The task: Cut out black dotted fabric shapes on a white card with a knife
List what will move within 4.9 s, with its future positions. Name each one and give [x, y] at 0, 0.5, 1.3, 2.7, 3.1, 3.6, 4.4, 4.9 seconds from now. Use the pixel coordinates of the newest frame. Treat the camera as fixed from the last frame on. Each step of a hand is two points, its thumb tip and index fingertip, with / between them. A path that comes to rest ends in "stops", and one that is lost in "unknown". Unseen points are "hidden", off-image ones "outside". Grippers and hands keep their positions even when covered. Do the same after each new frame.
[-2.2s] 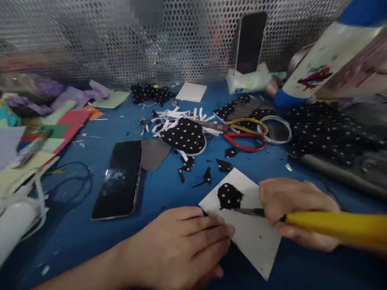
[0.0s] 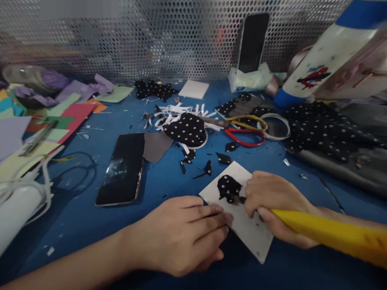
yellow utility knife: [317, 228] [323, 224] [324, 233] [330, 228] [316, 247] [338, 230] [306, 226] [323, 215]
left hand: [227, 251]/[230, 232] [226, 254]/[228, 233] [225, 250]/[228, 232] [222, 248]/[227, 231] [223, 252]/[225, 233] [222, 245]/[228, 230] [225, 249]/[226, 233] [224, 248]/[227, 231]
right hand: [257, 211]/[253, 221] [258, 207]/[254, 218] [257, 208]/[252, 217] [254, 207]/[247, 216] [253, 209]/[251, 220] [256, 203]/[253, 213] [249, 204]/[248, 217] [256, 204]/[248, 213]

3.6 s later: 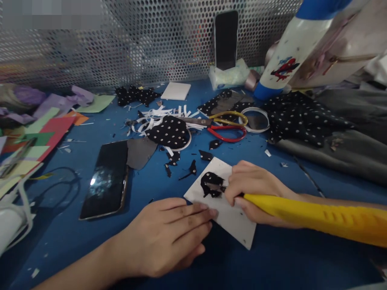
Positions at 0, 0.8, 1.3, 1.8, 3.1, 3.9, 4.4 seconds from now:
yellow utility knife: [305, 214] [280, 214] [291, 202] [314, 199] [299, 171] [285, 163] [292, 161]
white card: [226, 201] [226, 201] [226, 201] [232, 224] stops
small black dotted fabric shape: [212, 184] [212, 184] [212, 184] [216, 198] [216, 198] [216, 196] [217, 193]
left hand: [205, 243]/[213, 227] [207, 246]/[211, 230] [207, 246]/[212, 229] [204, 258]/[215, 239] [201, 260]/[212, 242] [200, 268]/[210, 241] [187, 239]/[208, 227]
right hand: [236, 198]/[233, 208] [231, 199]/[230, 212] [236, 199]/[228, 208] [242, 207]/[241, 204] [236, 205]/[245, 199] [234, 195]/[246, 192] [235, 192]/[255, 190]

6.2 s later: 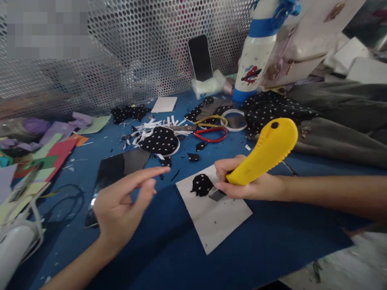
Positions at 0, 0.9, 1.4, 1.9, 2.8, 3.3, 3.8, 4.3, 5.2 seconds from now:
yellow utility knife: [260, 156] [263, 158] [262, 158] [262, 158] [256, 152] [217, 130] [221, 144] [243, 182] [239, 146]
white card: [213, 206] [215, 209] [213, 208] [213, 208] [211, 214] [209, 215] [210, 216] [211, 214] [214, 215]
small black dotted fabric shape: [202, 184] [203, 186] [201, 185] [200, 182] [197, 189] [194, 190] [190, 189] [189, 188] [194, 189]
left hand: [156, 182]/[168, 173] [198, 193]/[200, 195] [191, 192]/[191, 198] [186, 192]/[188, 195] [195, 199]/[199, 198] [185, 218]/[187, 213] [189, 225]/[192, 212] [189, 220]/[193, 210] [188, 219]/[195, 209]
right hand: [214, 191]/[233, 187] [214, 189]/[233, 187] [214, 186]/[233, 187] [215, 186]/[234, 186] [215, 161]/[214, 152] [193, 175]/[195, 173] [200, 187]/[197, 187] [197, 196]/[200, 199] [201, 192]/[204, 193]

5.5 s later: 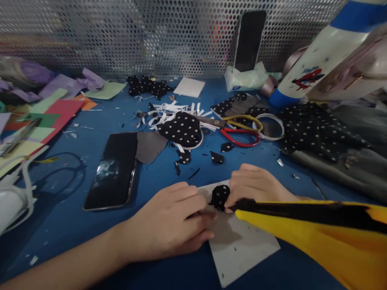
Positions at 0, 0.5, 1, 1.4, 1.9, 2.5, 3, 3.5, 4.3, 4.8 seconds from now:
yellow utility knife: [314, 233] [258, 145] [314, 223] [262, 149] [270, 152] [306, 212] [284, 138] [302, 243] [276, 154] [283, 145]
left hand: [215, 230]/[212, 221] [213, 226]/[217, 218] [212, 227]/[211, 221] [210, 225]/[217, 220] [212, 228]/[219, 219] [211, 226]/[203, 226] [208, 224]/[216, 220] [208, 224]/[208, 223] [209, 224]/[217, 219] [209, 224]/[212, 222]
right hand: [228, 206]/[229, 208] [230, 198]/[231, 198] [231, 206]/[231, 206] [231, 201]/[232, 198] [233, 200]/[235, 199] [232, 208]/[235, 207] [236, 194]/[237, 194] [235, 201]/[235, 206] [235, 199]/[237, 199] [233, 198]/[236, 196]

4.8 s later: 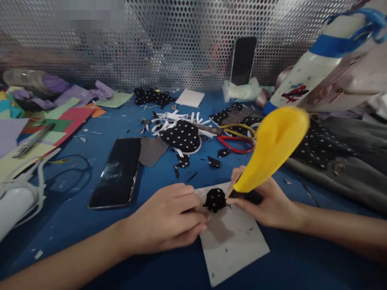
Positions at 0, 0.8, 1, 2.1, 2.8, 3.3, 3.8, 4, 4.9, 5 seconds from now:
yellow utility knife: [270, 151] [306, 237] [306, 221] [305, 227] [276, 174] [294, 182] [269, 161] [302, 219] [300, 213] [284, 158]
right hand: [227, 199]/[230, 198] [221, 211]/[223, 212] [222, 211]/[223, 212] [218, 214]/[218, 213] [220, 213]/[220, 211] [223, 209]/[222, 211] [224, 204]/[224, 203] [224, 210]/[226, 211] [228, 208]/[228, 208] [231, 205]/[229, 205]

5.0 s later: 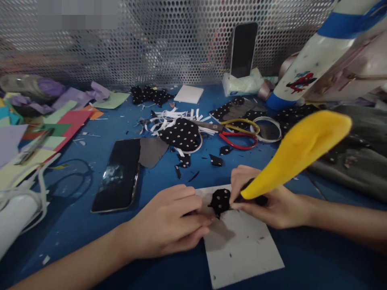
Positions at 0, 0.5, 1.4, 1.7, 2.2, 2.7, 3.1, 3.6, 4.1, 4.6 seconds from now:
yellow utility knife: [291, 155] [246, 142] [238, 143] [236, 144] [232, 143] [232, 142] [232, 142] [228, 143] stops
right hand: [235, 205]/[234, 205] [234, 188]/[232, 188] [232, 188]/[229, 188] [232, 188]/[228, 188] [231, 187]/[229, 187] [231, 185]/[229, 185] [231, 184]/[229, 185] [234, 185]/[231, 187] stops

